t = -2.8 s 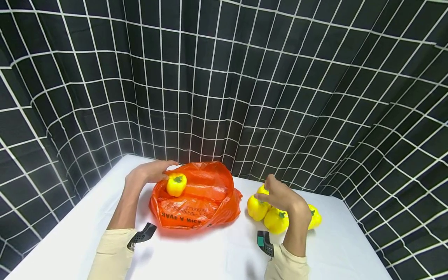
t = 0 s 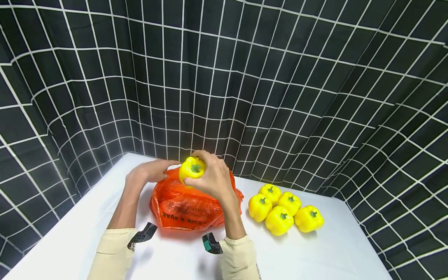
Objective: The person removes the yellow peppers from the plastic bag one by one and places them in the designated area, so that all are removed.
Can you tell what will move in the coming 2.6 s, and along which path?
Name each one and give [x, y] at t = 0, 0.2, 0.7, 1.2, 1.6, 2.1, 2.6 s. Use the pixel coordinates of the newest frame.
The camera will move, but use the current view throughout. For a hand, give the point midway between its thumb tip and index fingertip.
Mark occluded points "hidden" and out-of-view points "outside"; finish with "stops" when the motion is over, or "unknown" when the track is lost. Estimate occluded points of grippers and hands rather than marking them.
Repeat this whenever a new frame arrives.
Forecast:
yellow bell pepper: [192, 171] [206, 174] [267, 182] [314, 195] [308, 225] [303, 234] [300, 234]
right hand: [194, 167] [209, 171] [269, 179] [316, 191] [311, 223] [303, 230] [302, 230]

